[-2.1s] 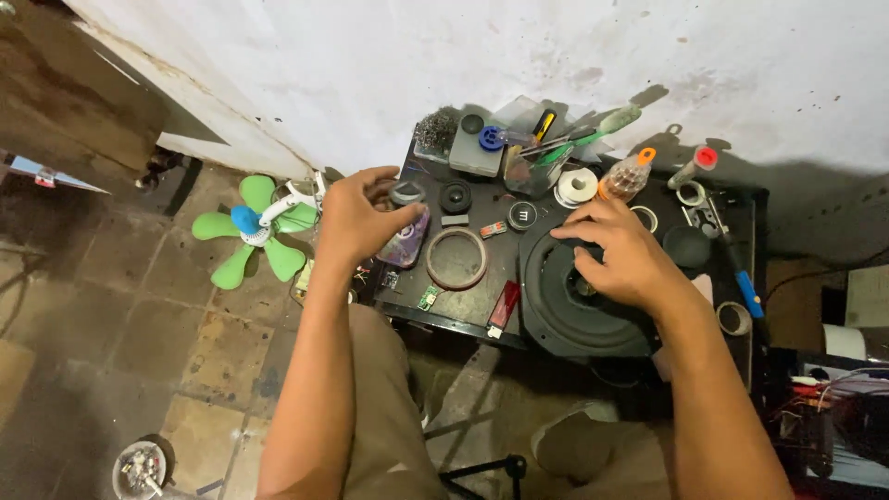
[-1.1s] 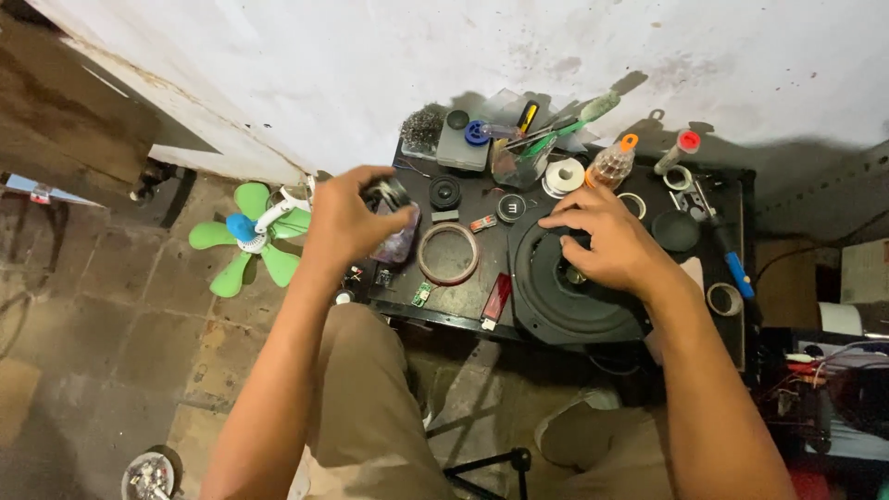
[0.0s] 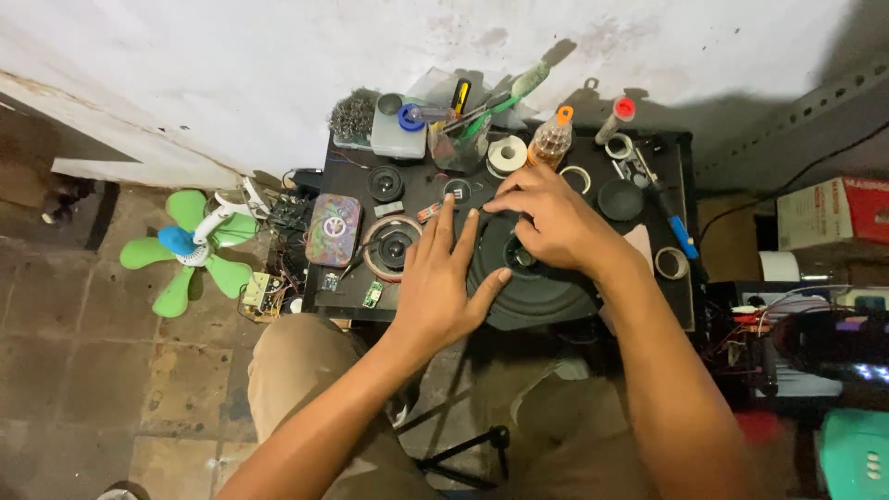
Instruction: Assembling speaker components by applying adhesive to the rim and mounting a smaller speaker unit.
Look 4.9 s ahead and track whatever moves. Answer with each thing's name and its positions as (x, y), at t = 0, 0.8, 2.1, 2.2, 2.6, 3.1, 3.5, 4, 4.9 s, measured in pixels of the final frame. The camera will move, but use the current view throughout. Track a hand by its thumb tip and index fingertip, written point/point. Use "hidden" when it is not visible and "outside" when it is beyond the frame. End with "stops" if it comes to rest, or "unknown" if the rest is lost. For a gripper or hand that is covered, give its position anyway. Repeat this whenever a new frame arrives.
left hand: (506, 271)/(472, 211) (508, 272)/(484, 217) (486, 245)/(507, 204) (489, 234)/(507, 199) (496, 230)/(508, 202) (492, 229)/(508, 203) (494, 229)/(503, 204) (497, 228)/(505, 208) (500, 200)/(502, 214)
right hand: (526, 218)/(490, 213) (522, 215)/(493, 215) (527, 228)/(518, 208) (525, 229)/(517, 209) (525, 224)/(518, 209) (527, 224)/(521, 212) (540, 196)/(541, 186) (530, 207)/(542, 217) (528, 207)/(539, 220)

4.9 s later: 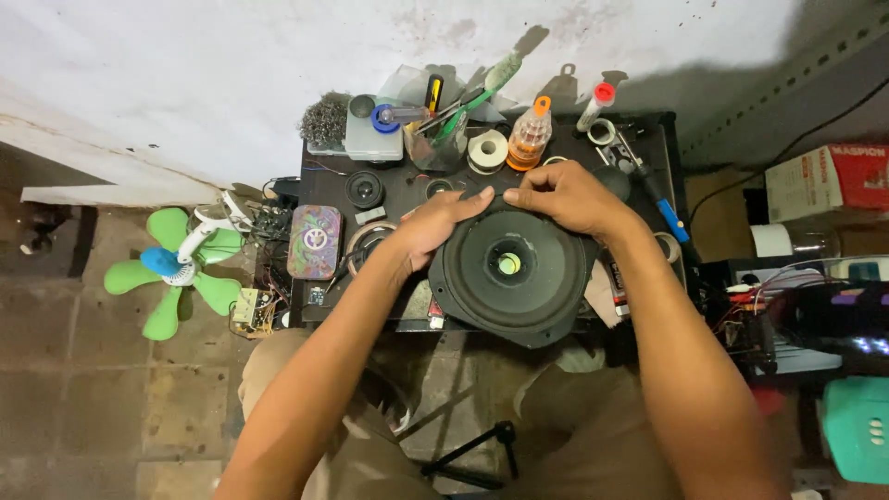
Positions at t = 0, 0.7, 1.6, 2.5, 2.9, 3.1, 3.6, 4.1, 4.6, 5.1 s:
left hand: (482, 195)/(486, 209) (485, 200)/(485, 215) (475, 201)/(476, 214) (479, 218)/(475, 221) (472, 222)/(470, 227) (471, 223)/(469, 228) (474, 220)/(472, 222) (468, 217)/(468, 223) stops
right hand: (511, 200)/(524, 212) (518, 196)/(525, 194) (494, 263)/(486, 235) (492, 263)/(489, 234) (495, 261)/(492, 236) (491, 247)/(482, 216) (490, 233)/(476, 209) (492, 235)/(485, 211) (486, 251)/(482, 241) (481, 249)/(475, 241)

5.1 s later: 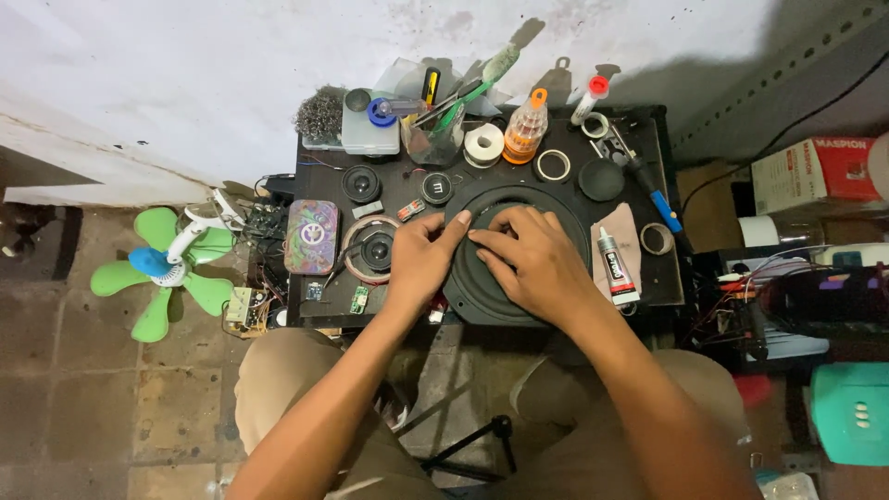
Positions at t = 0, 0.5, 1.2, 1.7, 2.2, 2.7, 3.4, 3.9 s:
left hand: (460, 218)/(464, 226) (457, 228)/(464, 231) (456, 232)/(462, 235) (459, 231)/(464, 241) (458, 235)/(463, 233) (457, 234)/(462, 236) (461, 227)/(450, 215) (462, 228)/(472, 209)
right hand: (481, 248)/(474, 239) (477, 243)/(472, 236) (481, 244)/(475, 233) (487, 236)/(476, 235) (490, 236)/(477, 220) (485, 215)/(475, 212) stops

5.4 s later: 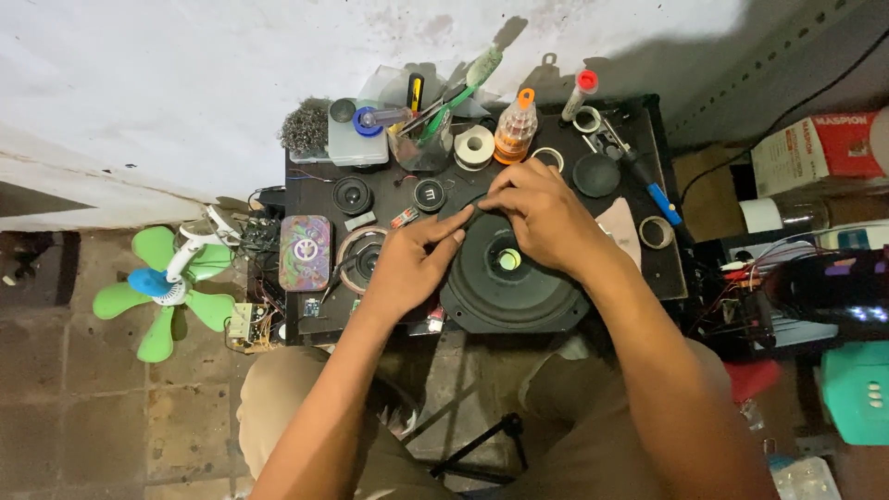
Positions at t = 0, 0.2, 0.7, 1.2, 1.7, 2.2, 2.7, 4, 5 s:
right hand: (507, 200)/(485, 212) (504, 201)/(487, 212) (480, 219)/(484, 166) (523, 202)/(512, 192) (519, 205)/(492, 206) (511, 203)/(488, 206) (518, 196)/(494, 202) (516, 223)/(498, 193) (520, 225)/(500, 201)

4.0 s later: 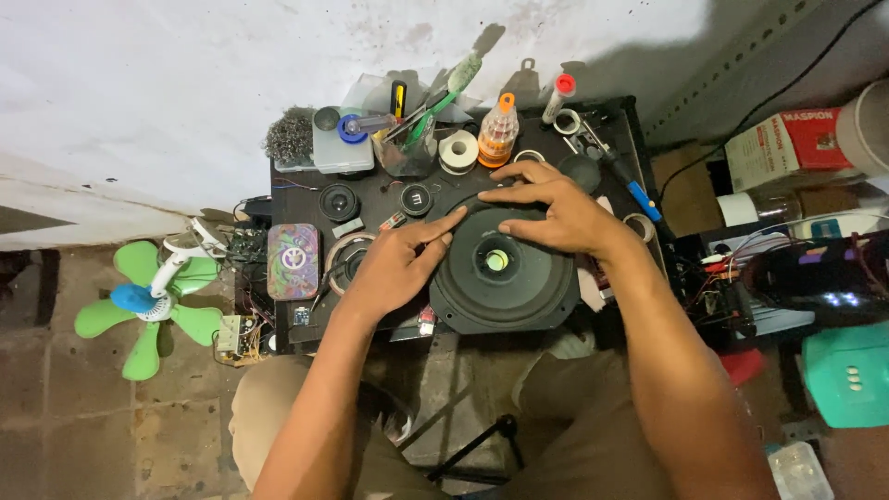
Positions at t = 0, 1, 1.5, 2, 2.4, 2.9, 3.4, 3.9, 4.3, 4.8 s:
large black speaker: (500, 261) (499, 263) (499, 262) (497, 263) (499, 265) (498, 265) (511, 274) (472, 277) (492, 256) (503, 255)
colorful patterned tin: (293, 261) (293, 261) (293, 261) (293, 261) (293, 261) (293, 261) (293, 261) (293, 261) (291, 257) (277, 237)
left hand: (441, 239)/(460, 215) (439, 240)/(458, 217) (440, 242)/(459, 216) (439, 241)/(459, 215) (438, 242)/(457, 219) (435, 239)/(453, 217) (447, 247)/(464, 226) (413, 247)/(427, 232) (388, 230)/(399, 217) (410, 221)/(416, 213)
right hand: (500, 227)/(481, 198) (504, 228)/(483, 206) (505, 228)/(489, 181) (505, 227)/(494, 188) (577, 178)/(576, 157) (557, 187)/(554, 174) (647, 192)/(645, 178) (379, 233)/(365, 194) (308, 298)/(294, 224) (278, 283)/(279, 190)

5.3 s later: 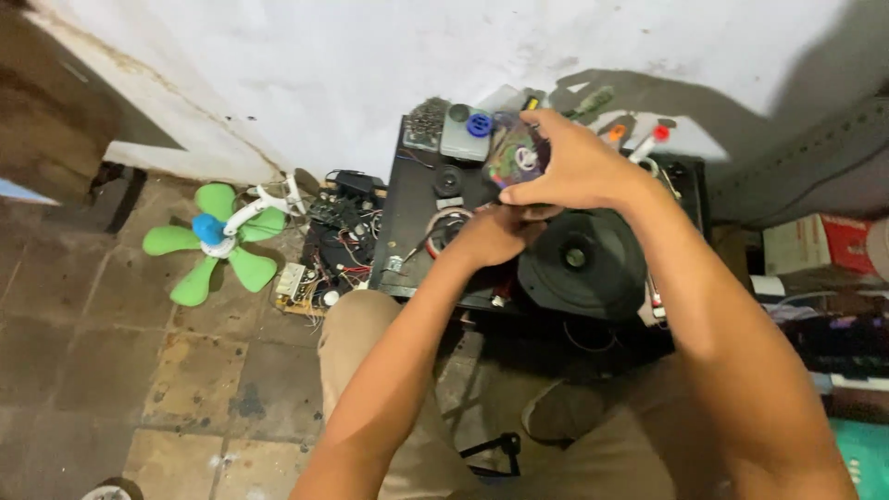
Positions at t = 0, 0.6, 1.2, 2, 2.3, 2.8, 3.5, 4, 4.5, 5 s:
large black speaker: (579, 258) (592, 266) (586, 265) (585, 270) (585, 270) (587, 262) (603, 257) (602, 279) (593, 304) (564, 302)
colorful patterned tin: (517, 154) (597, 197) (568, 199) (545, 222) (541, 226) (542, 226) (542, 215) (539, 228) (549, 241) (534, 238)
left hand: (545, 227)/(546, 221) (540, 234)/(555, 223) (536, 234)/(518, 204) (526, 206)/(524, 194) (546, 222)/(525, 215) (546, 224)/(530, 232) (541, 205)/(538, 211) (523, 222)/(534, 221) (534, 230)/(552, 238) (517, 224)/(527, 228)
right hand: (502, 198)/(527, 119) (580, 228)/(616, 165) (551, 235)/(584, 164) (538, 267)/(548, 181) (535, 271)/(542, 186) (620, 214)/(650, 187) (681, 238)/(681, 211) (700, 286)/(716, 223) (705, 347)/(730, 262) (622, 378)/(635, 321)

